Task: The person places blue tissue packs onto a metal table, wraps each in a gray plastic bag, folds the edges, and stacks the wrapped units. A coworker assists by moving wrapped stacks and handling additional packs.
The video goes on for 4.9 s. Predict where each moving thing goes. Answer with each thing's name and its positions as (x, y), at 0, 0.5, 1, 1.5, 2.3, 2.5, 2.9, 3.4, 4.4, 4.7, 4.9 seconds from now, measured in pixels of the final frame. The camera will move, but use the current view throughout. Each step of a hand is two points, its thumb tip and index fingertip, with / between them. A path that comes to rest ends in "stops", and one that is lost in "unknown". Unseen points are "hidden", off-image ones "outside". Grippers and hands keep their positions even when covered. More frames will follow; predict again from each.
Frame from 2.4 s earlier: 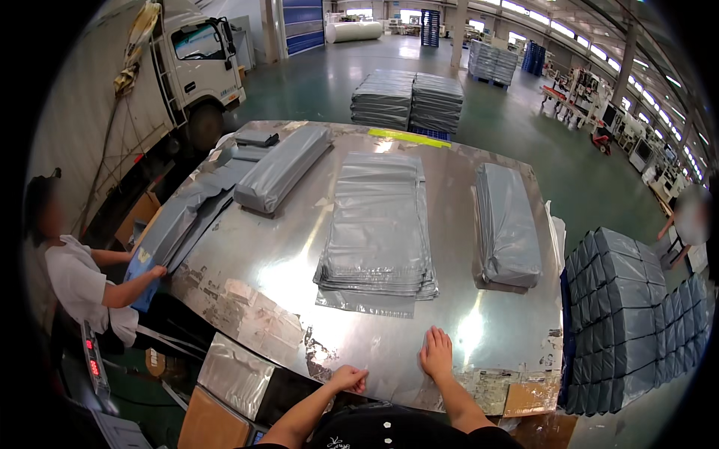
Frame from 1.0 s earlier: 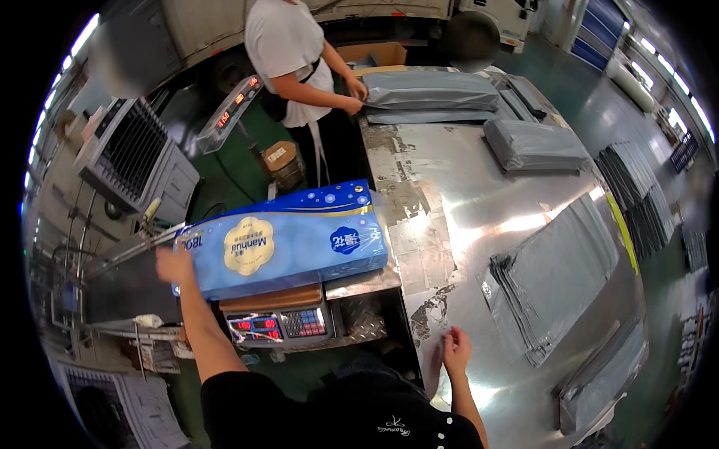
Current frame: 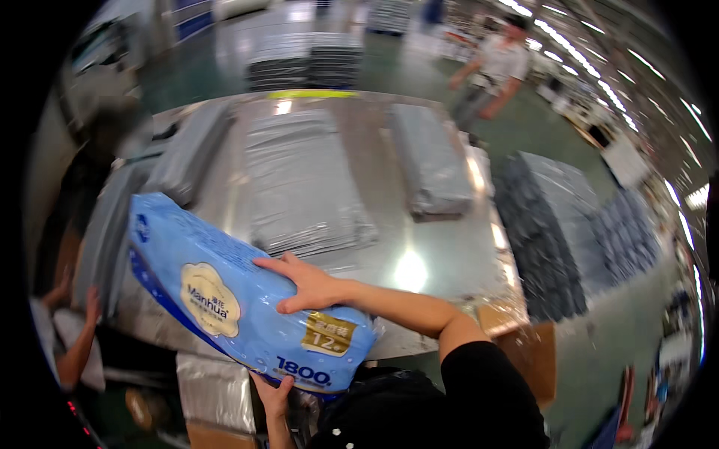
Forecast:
blue tissue pack: (249, 297) (421, 290) (414, 280) (349, 285) (322, 230) (323, 237) hidden hidden hidden hidden hidden
gray plastic bag: (301, 180) (301, 180) (299, 178) (302, 161) (293, 148) (298, 152) (324, 226) (335, 216) (332, 221) (344, 224) (338, 221)
left hand: (290, 378)/(255, 352) (288, 268)/(288, 258) (284, 232)/(284, 228) (282, 205)/(274, 202) (266, 188)/(264, 188) (269, 202)/(268, 204) (321, 364)/(318, 365) (312, 329)/(311, 333) (319, 340)/(325, 341) (307, 332)/(304, 326) (354, 304)/(363, 294)
right hand: (283, 313)/(259, 260) (432, 326)/(449, 278) (445, 295)/(439, 250) (383, 252)/(362, 253) (337, 167)/(339, 162) (338, 184)/(337, 181) (397, 323)/(386, 315) (410, 320)/(415, 320) (347, 333)/(347, 328) (499, 358)/(496, 353) (405, 342)/(393, 336)

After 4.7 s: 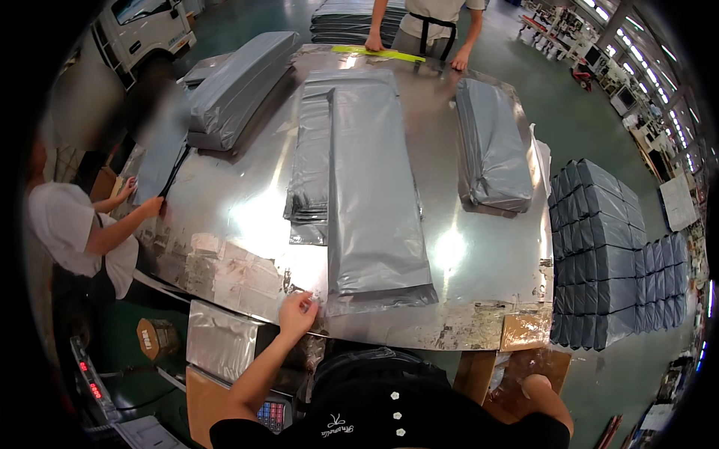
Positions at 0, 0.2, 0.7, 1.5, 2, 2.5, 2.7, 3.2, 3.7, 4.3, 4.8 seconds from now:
gray plastic bag: (376, 196) (370, 192) (360, 185) (363, 181) (357, 178) (357, 175) (359, 176) (376, 159) (499, 123) (487, 120) (487, 120)
gray plastic bag: hidden hidden hidden hidden hidden hidden hidden hidden (352, 116) (339, 141) (338, 149)
left hand: (317, 305)/(316, 298) (371, 283)/(383, 275) (358, 281)/(365, 262) (355, 277)/(362, 263) (315, 269)/(310, 264) (308, 255)/(304, 259) (314, 250)/(314, 253) (345, 211)/(343, 203) (424, 171)/(414, 150) (347, 223)/(345, 214) (336, 267)/(326, 246)
right hand: (505, 366)/(504, 359) (416, 333)/(406, 324) (383, 295)/(383, 288) (379, 301)/(379, 295) (409, 234)/(413, 219) (431, 258)/(434, 254) (415, 236)/(416, 235) (429, 204)/(429, 193) (550, 172)/(538, 171) (451, 180)/(454, 166) (394, 202)/(399, 204)

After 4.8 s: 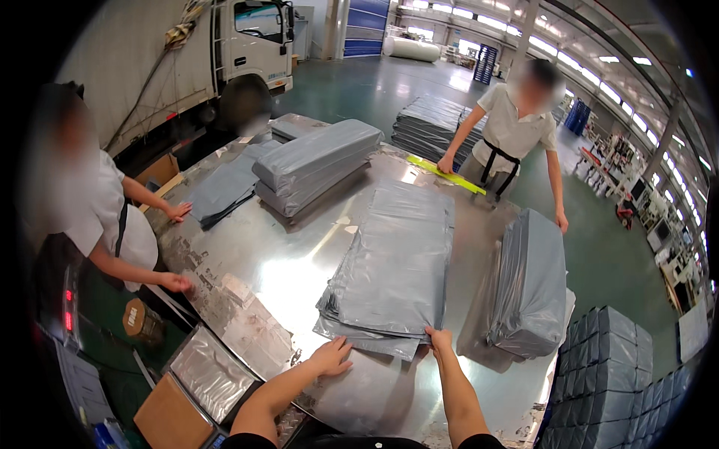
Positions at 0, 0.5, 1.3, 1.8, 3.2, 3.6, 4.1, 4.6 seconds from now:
blue tissue pack: hidden hidden hidden (94, 399) (94, 399) (94, 399) (135, 422) (197, 382)
gray plastic bag: (395, 264) (400, 278) stops
left hand: (352, 364)/(351, 343) (336, 405)/(335, 379) unknown
right hand: (426, 329)/(429, 331) (428, 405)/(432, 402) (432, 403)/(438, 398) (481, 277)/(501, 265) (436, 383)/(449, 376) (440, 378)/(451, 373) (344, 354)/(344, 349) (346, 393)/(346, 391)

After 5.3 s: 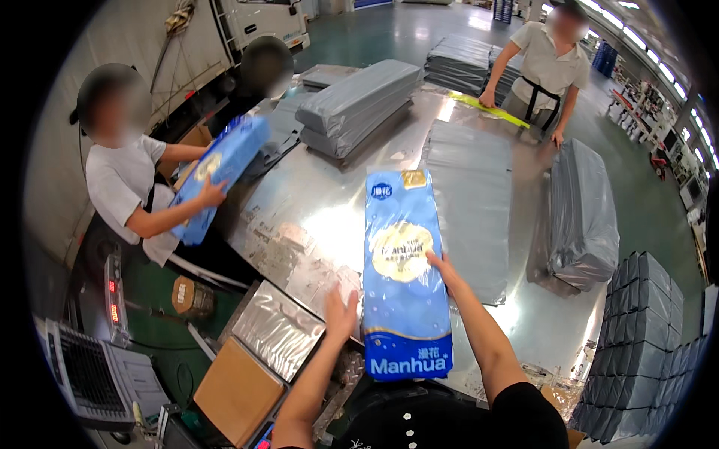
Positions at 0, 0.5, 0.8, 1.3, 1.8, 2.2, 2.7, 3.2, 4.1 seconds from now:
blue tissue pack: (404, 273) (518, 344) (511, 365) (491, 350) (493, 309) (457, 274) (457, 274) hidden hidden
gray plastic bag: (472, 208) (472, 208) (465, 209) (472, 205) (466, 180) (472, 184) (475, 193) (458, 274) (471, 244)
left hand: (355, 293)/(342, 284) (448, 277)/(448, 267) (433, 278)/(440, 267) (448, 261)/(447, 256) (421, 221)/(424, 219) (441, 196)/(441, 188) (434, 208)/(433, 205) (376, 367)/(379, 367) (402, 342)/(400, 345)
right hand: (426, 255)/(429, 251) (547, 353)/(542, 346) (541, 389)/(540, 368) (513, 364)/(516, 329) (519, 291)/(508, 288) (508, 240)/(511, 240) (498, 235)/(498, 234) (464, 392)/(463, 390) (430, 332)/(431, 329)

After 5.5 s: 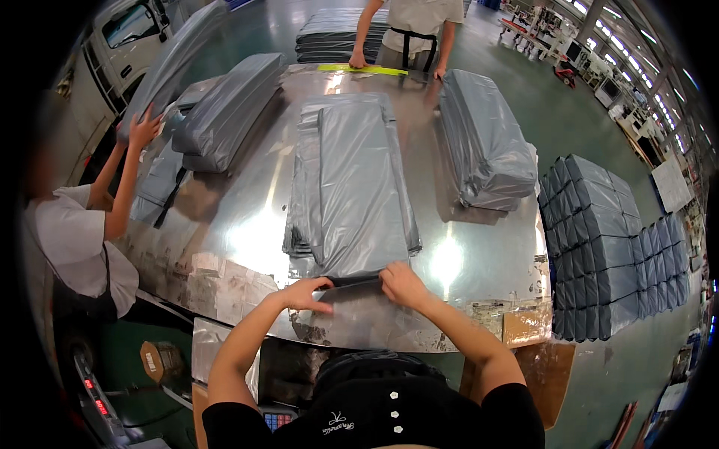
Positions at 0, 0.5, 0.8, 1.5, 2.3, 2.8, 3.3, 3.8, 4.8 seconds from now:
gray plastic bag: (357, 196) (355, 194) (355, 197) (352, 200) (485, 110) (490, 115) stops
left hand: (331, 299)/(332, 288) (320, 287)/(314, 286) (315, 281)/(310, 285) (315, 272)/(316, 274) (472, 142)/(450, 129) (418, 231)/(403, 220) (317, 326)/(321, 328) (294, 338)/(293, 337) (309, 310)/(292, 299)
right hand: (383, 285)/(385, 279) (413, 305)/(409, 298) (433, 275)/(435, 275) (401, 257)/(401, 258) (551, 161)/(535, 155) (506, 174)/(528, 160) (390, 283)/(394, 282) (399, 278)/(403, 277) (444, 294)/(447, 295)

